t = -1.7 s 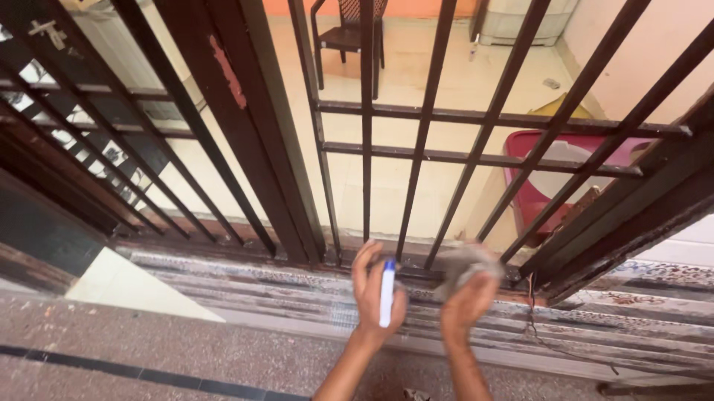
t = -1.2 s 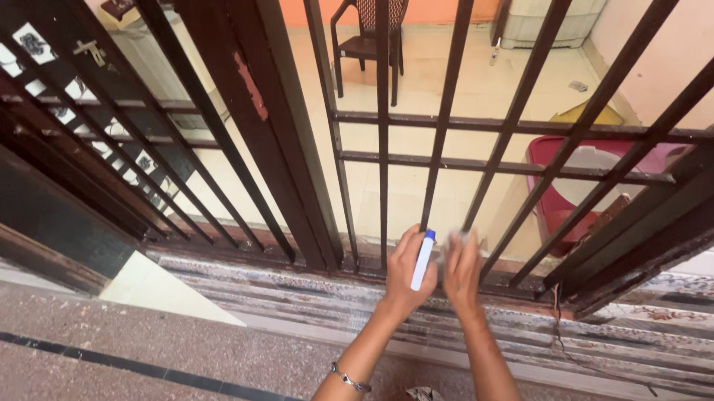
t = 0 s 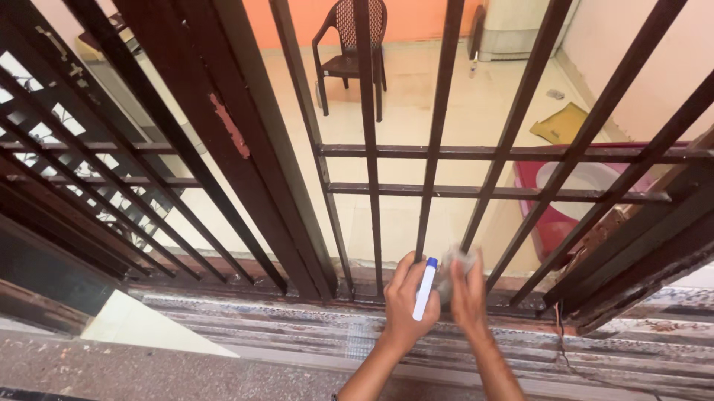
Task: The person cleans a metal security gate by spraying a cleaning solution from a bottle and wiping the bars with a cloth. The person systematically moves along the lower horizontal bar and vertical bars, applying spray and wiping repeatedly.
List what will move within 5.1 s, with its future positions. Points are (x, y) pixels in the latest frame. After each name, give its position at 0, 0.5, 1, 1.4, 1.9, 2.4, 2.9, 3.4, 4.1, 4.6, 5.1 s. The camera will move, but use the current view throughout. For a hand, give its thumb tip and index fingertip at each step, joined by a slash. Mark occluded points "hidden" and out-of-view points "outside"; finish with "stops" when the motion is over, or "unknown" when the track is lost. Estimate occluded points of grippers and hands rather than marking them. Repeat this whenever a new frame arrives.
grey-white wiping cloth: (455, 267) (458, 269) (471, 216) (450, 275) (520, 316) (496, 270) (510, 248) (494, 272) (516, 250) (482, 291) (499, 266)
right hand: (458, 259)/(457, 246) (444, 257)/(443, 263) (497, 187)/(470, 206) (452, 264)/(446, 280) (539, 307)/(538, 290) (491, 257)/(492, 260) (505, 257)/(508, 242) (494, 264)/(488, 266) (517, 234)/(502, 247) (488, 280)/(485, 280) (497, 251)/(498, 255)

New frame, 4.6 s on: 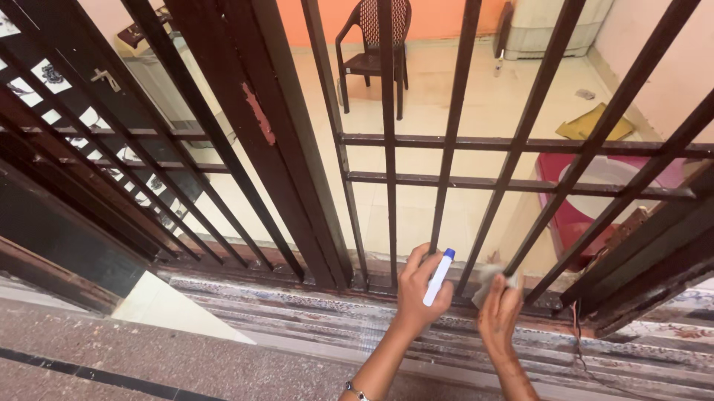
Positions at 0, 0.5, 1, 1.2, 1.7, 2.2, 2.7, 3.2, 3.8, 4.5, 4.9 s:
grey-white wiping cloth: (493, 285) (511, 261) (513, 301) (577, 307) (576, 253) (608, 330) (563, 262) (591, 257) (580, 256) (537, 284) (587, 232)
right hand: (499, 275)/(496, 275) (510, 246)/(510, 250) (523, 294)/(527, 279) (610, 328)/(612, 300) (568, 247)/(573, 238) (556, 281)/(561, 268) (559, 262)/(600, 243) (580, 248)/(562, 255) (557, 247)/(571, 232) (520, 271)/(515, 279) (564, 224)/(566, 216)

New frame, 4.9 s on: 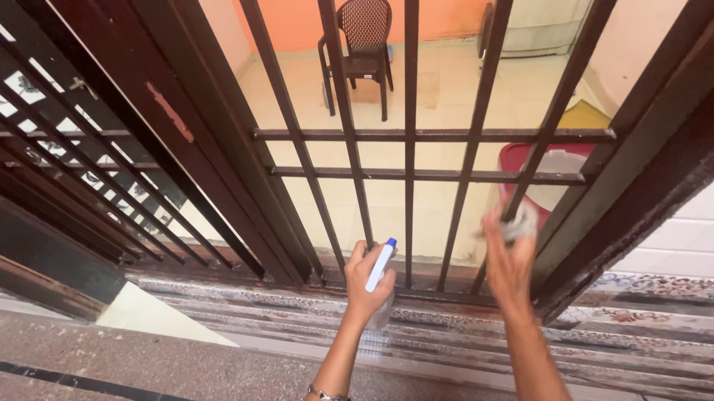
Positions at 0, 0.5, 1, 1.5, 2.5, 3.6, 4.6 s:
grey-white wiping cloth: (515, 223) (492, 270) (512, 295) (482, 244) (472, 276) (469, 278) (466, 283)
right hand: (494, 215)/(499, 207) (471, 253)/(471, 257) (514, 292)/(526, 284) (466, 253)/(481, 254) (483, 271)/(482, 272) (474, 278)/(484, 271) (476, 273)/(474, 269)

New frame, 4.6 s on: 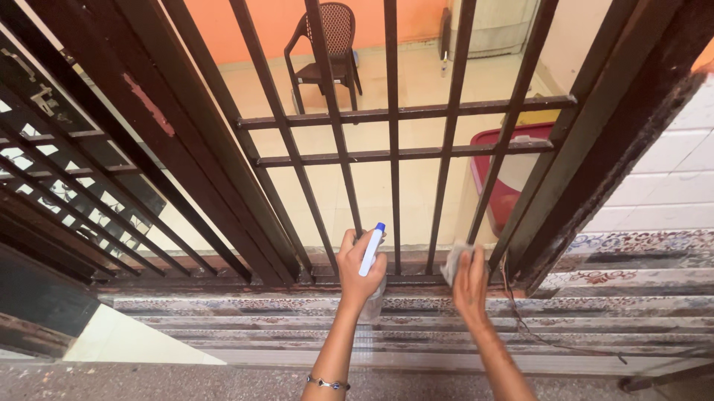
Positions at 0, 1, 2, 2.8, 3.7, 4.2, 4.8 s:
grey-white wiping cloth: (456, 263) (464, 205) (509, 279) (481, 255) (480, 257) (509, 192) (529, 182)
right hand: (465, 251)/(463, 250) (479, 200)/(476, 193) (522, 296)/(522, 288) (491, 251)/(497, 244) (489, 265)/(497, 251) (521, 192)/(536, 174) (534, 191)/(551, 167)

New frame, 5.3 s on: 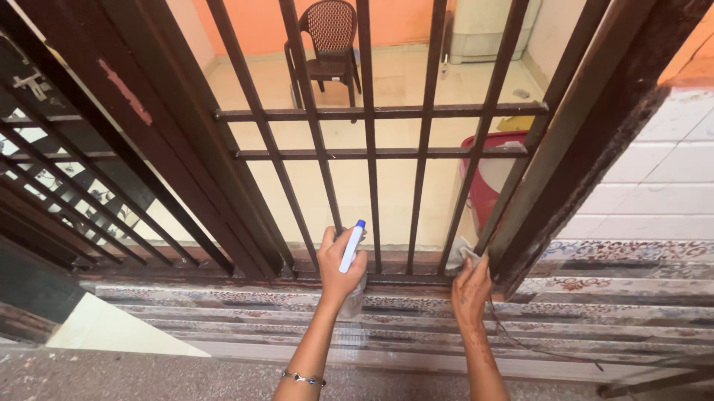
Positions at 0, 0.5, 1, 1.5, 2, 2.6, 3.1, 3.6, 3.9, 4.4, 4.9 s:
grey-white wiping cloth: (463, 256) (455, 265) (457, 267) (460, 270) (459, 269) (426, 268) (421, 271) (423, 275) (428, 269) (427, 281) (399, 267)
right hand: (469, 260)/(477, 248) (456, 284)/(454, 260) (443, 286)/(454, 256) (452, 293)/(457, 261) (455, 288)/(454, 260) (417, 280)/(424, 255) (417, 284)/(424, 253) (423, 280)/(426, 255) (419, 296)/(427, 262) (419, 312)/(420, 289) (397, 279)/(399, 253)

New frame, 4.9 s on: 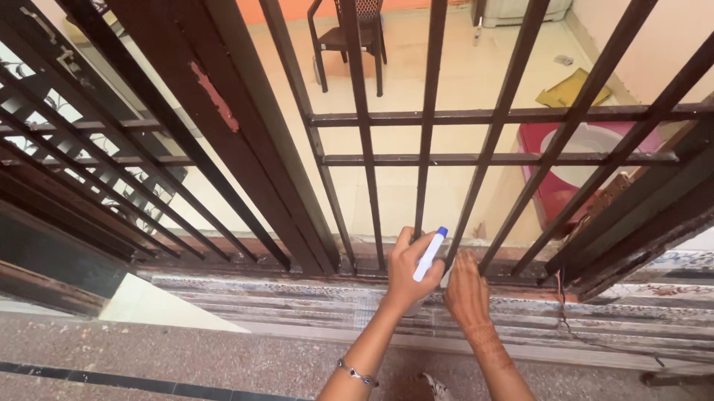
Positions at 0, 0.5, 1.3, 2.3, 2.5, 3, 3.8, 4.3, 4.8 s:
clear spray bottle with white and blue nozzle: (427, 260) (429, 259) (429, 258) (368, 275) (386, 286) (378, 277) (378, 279) (338, 269) (341, 263)
grey-white wiping cloth: (460, 265) (462, 267) (450, 280) (429, 273) (433, 265) (434, 270) (426, 270) (390, 272) (393, 274)
left hand: (433, 259)/(437, 232) (435, 260)/(439, 233) (433, 259)/(438, 232) (373, 271)/(373, 247) (392, 285)/(398, 259) (384, 275)/(393, 254) (382, 280)/(388, 259) (344, 266)/(344, 241) (349, 259)/(351, 234)
right hand: (458, 278)/(460, 251) (455, 283)/(461, 256) (458, 293)/(460, 262) (439, 292)/(430, 260) (422, 285)/(426, 260) (433, 302)/(432, 269) (427, 288)/(426, 264) (407, 295)/(396, 263) (400, 300)/(391, 264)

